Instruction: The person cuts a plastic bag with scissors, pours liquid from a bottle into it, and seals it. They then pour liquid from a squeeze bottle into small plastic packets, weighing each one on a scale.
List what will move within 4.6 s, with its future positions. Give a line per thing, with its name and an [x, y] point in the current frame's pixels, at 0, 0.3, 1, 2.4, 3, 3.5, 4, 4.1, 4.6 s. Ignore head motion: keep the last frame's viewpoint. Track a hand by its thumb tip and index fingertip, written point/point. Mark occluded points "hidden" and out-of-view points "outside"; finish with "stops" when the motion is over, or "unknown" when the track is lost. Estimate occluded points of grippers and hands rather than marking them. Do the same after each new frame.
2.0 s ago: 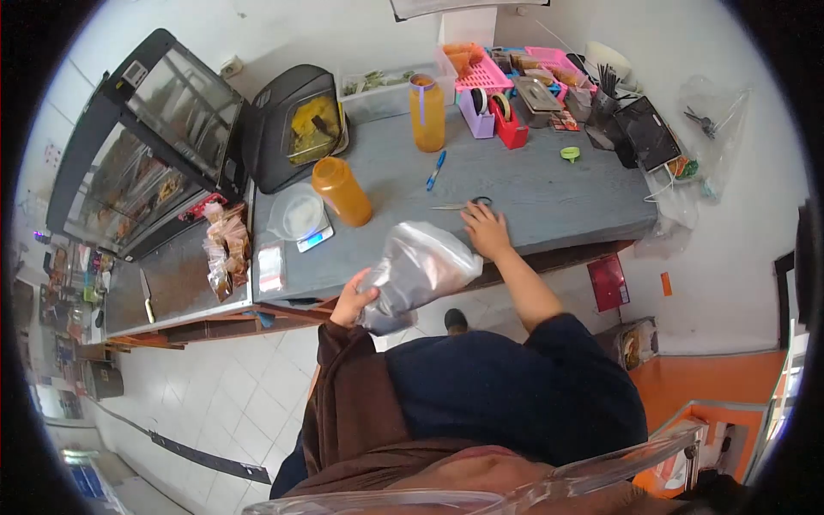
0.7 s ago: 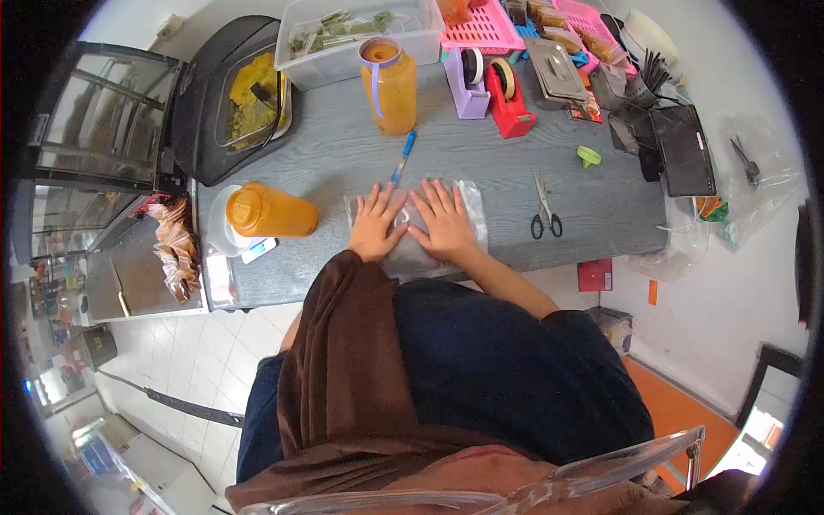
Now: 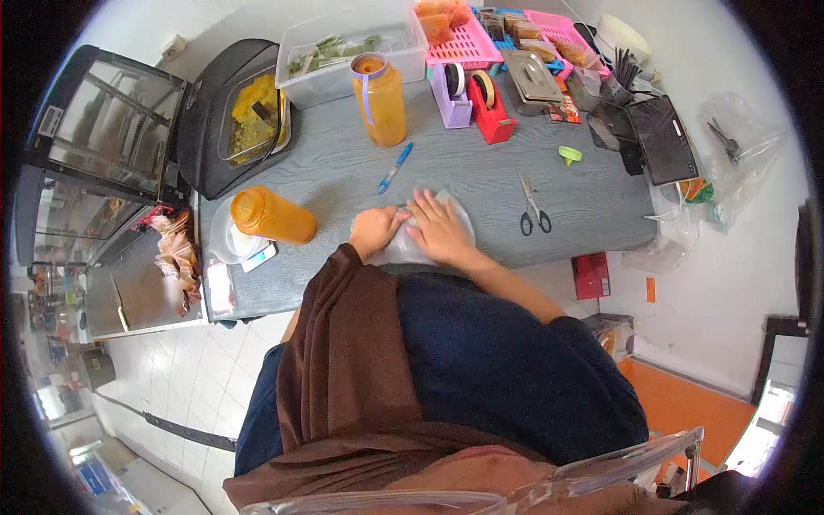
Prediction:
left hand: [407, 222]/[393, 216] [408, 246]/[398, 213] [383, 237]/[364, 204] [405, 246]/[397, 212] [402, 253]/[399, 217] [405, 242]/[400, 211] [404, 244]/[399, 211] [403, 245]/[398, 211] [402, 244]/[395, 218]
right hand: [408, 227]/[413, 197] [414, 244]/[409, 212] [416, 233]/[420, 199] [408, 239]/[405, 209] [406, 244]/[405, 211] [410, 236]/[408, 204] [408, 239]/[406, 209] [408, 239]/[406, 208] [472, 212]/[471, 200]

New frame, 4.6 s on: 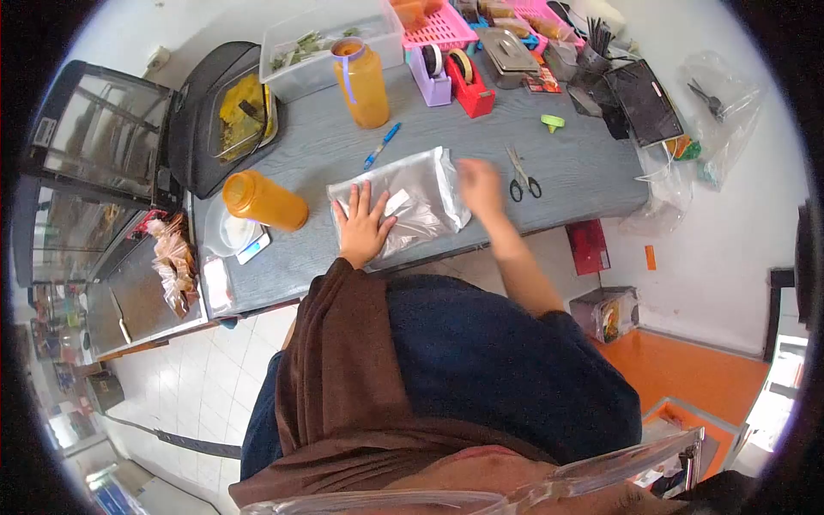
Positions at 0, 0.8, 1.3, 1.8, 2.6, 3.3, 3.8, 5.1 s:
black-handled scissors: [520, 175] [455, 244] [409, 231] [405, 234] [398, 230] [483, 180] stops
left hand: [393, 218]/[384, 193] [381, 206]/[380, 206] [373, 208]/[371, 205] [374, 215]/[371, 213] [373, 216]/[371, 214] [385, 226]/[386, 218] [381, 239]/[378, 233] [373, 233]/[372, 232]
right hand: [460, 180]/[458, 169] [447, 242]/[438, 242] [414, 232]/[409, 250] [408, 233]/[406, 252] [397, 225]/[396, 245] [488, 196]/[491, 182] [393, 238]/[393, 231] [386, 227]/[387, 222]

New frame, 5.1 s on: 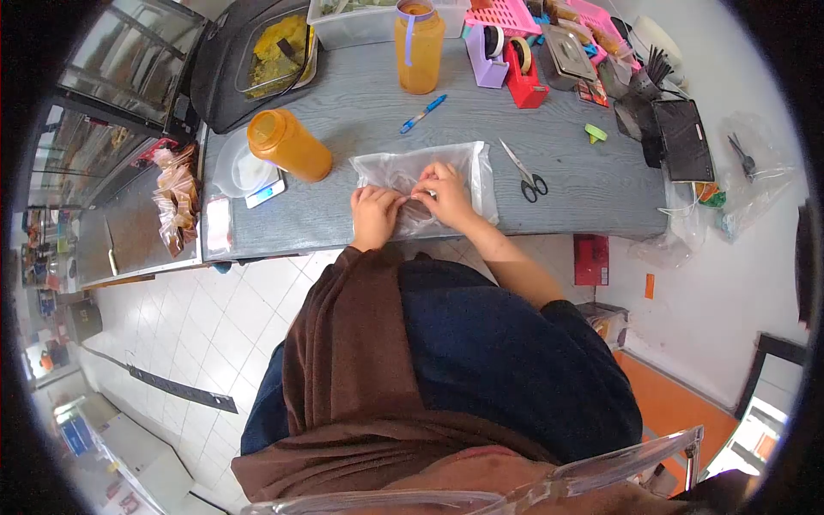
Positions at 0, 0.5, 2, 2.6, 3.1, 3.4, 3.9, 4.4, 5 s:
clear plastic outer bag: [422, 188] [426, 188] [424, 184] [426, 183] [425, 189] [427, 186] [428, 188] [422, 189] [423, 222]
black-handled scissors: [527, 175] [525, 173] [427, 220] [424, 211] [514, 169] stops
left hand: [401, 201]/[400, 199] [400, 194]/[397, 193] [396, 192]/[394, 189] [396, 193]/[395, 191] [401, 201]/[400, 197] [399, 201]/[396, 200] [398, 205]/[395, 204] [392, 206]/[389, 203] [374, 295]/[336, 273]
right hand: [415, 197]/[417, 193] [530, 188]/[535, 174] [433, 227]/[421, 233] [425, 217]/[415, 210] [495, 184]/[496, 174] [411, 208]/[411, 200] [407, 216]/[410, 209] [438, 210]/[440, 203] [493, 256]/[522, 234]

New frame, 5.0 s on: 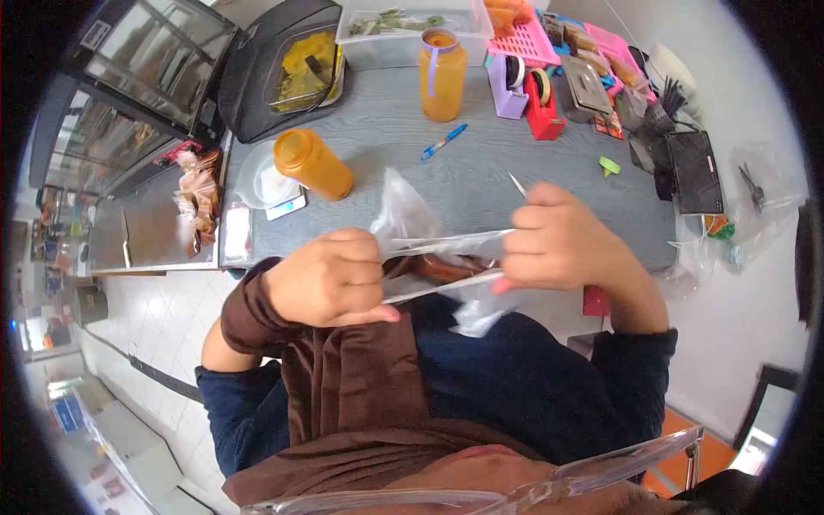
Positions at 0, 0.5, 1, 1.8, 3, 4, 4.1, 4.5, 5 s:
clear plastic outer bag: [438, 251] [455, 228] [443, 243] [465, 254] [433, 142] stops
plastic pouch of red-brown sauce: [440, 268] [434, 231] [435, 232] [619, 233] [458, 229] [454, 226] [457, 228] [444, 229] [452, 229]
left hand: [388, 317]/[354, 295] [421, 240]/[407, 241] [432, 259]/[399, 235] [446, 250]/[418, 239] [455, 242]/[455, 206] [455, 256]/[450, 210] [448, 250]/[449, 212] [438, 228]/[429, 210] [453, 259]/[455, 215]
right hand: [501, 288]/[529, 269] [455, 234]/[473, 231] [439, 234]/[427, 228] [678, 258]/[647, 201] [466, 237]/[475, 204] [462, 246]/[469, 206] [468, 243]/[472, 208] [453, 220]/[459, 212] [458, 246]/[464, 211]

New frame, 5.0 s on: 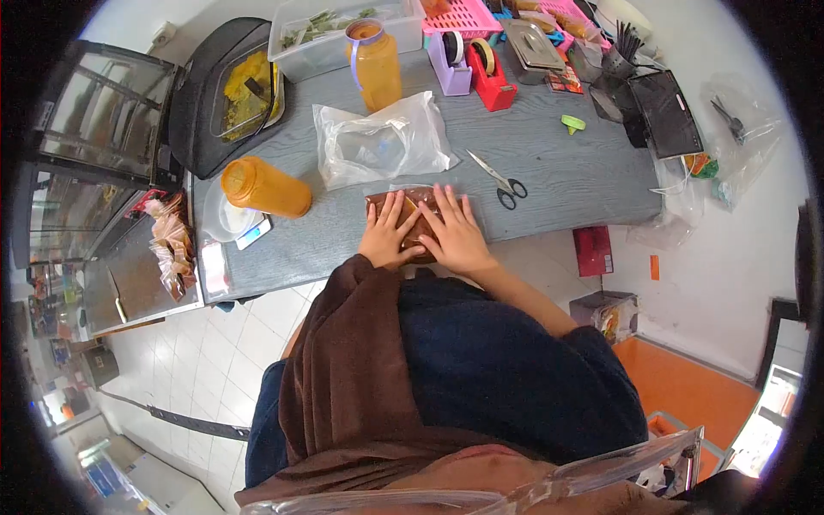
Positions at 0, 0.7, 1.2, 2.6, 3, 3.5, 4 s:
plastic pouch of red-brown sauce: [416, 223] [419, 218] [418, 218] [380, 227] [378, 214] [383, 214] [386, 212]
black-handled scissors: [501, 182] [501, 182] [501, 182] [496, 192] [482, 190] [412, 165] [409, 166]
left hand: [424, 252]/[418, 207] [421, 235]/[407, 194] [423, 249]/[405, 201] [333, 206]/[350, 218] [347, 187]/[353, 208] [353, 182]/[360, 201] [358, 180]/[363, 202]
right hand: [425, 238]/[424, 201] [432, 224]/[432, 191] [457, 262]/[443, 223] [511, 207]/[514, 191] [476, 212]/[467, 176] [415, 194]/[413, 168] [407, 188]/[411, 173]

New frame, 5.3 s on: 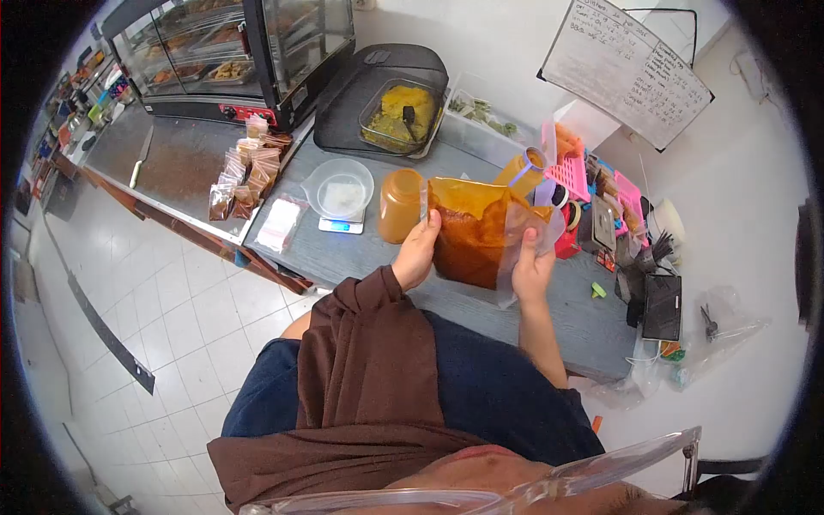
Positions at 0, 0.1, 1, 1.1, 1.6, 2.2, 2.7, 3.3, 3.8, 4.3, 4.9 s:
plastic pouch of red-brown sauce: [479, 234] [477, 228] [466, 214] [466, 215] [465, 209] [464, 204] [465, 195] [455, 179] [437, 161] [431, 149] [433, 150]
left hand: [433, 211]/[457, 210] [432, 204]/[456, 200] [455, 216]/[464, 202] [456, 216]/[466, 203] [459, 214]/[470, 206] [456, 208]/[474, 204] [443, 198]/[475, 199] [418, 179]/[471, 181] [410, 167]/[468, 171] [464, 212]/[483, 217] [400, 126]/[408, 108]
right hand: [527, 230]/[520, 216] [526, 219]/[523, 204] [503, 191]/[504, 181] [501, 189]/[502, 186] [495, 183]/[494, 179] [491, 179]/[489, 167] [472, 154]/[474, 145] [422, 119]/[437, 107] [390, 107]/[411, 90] [377, 92]/[395, 80] [385, 105]/[395, 82]

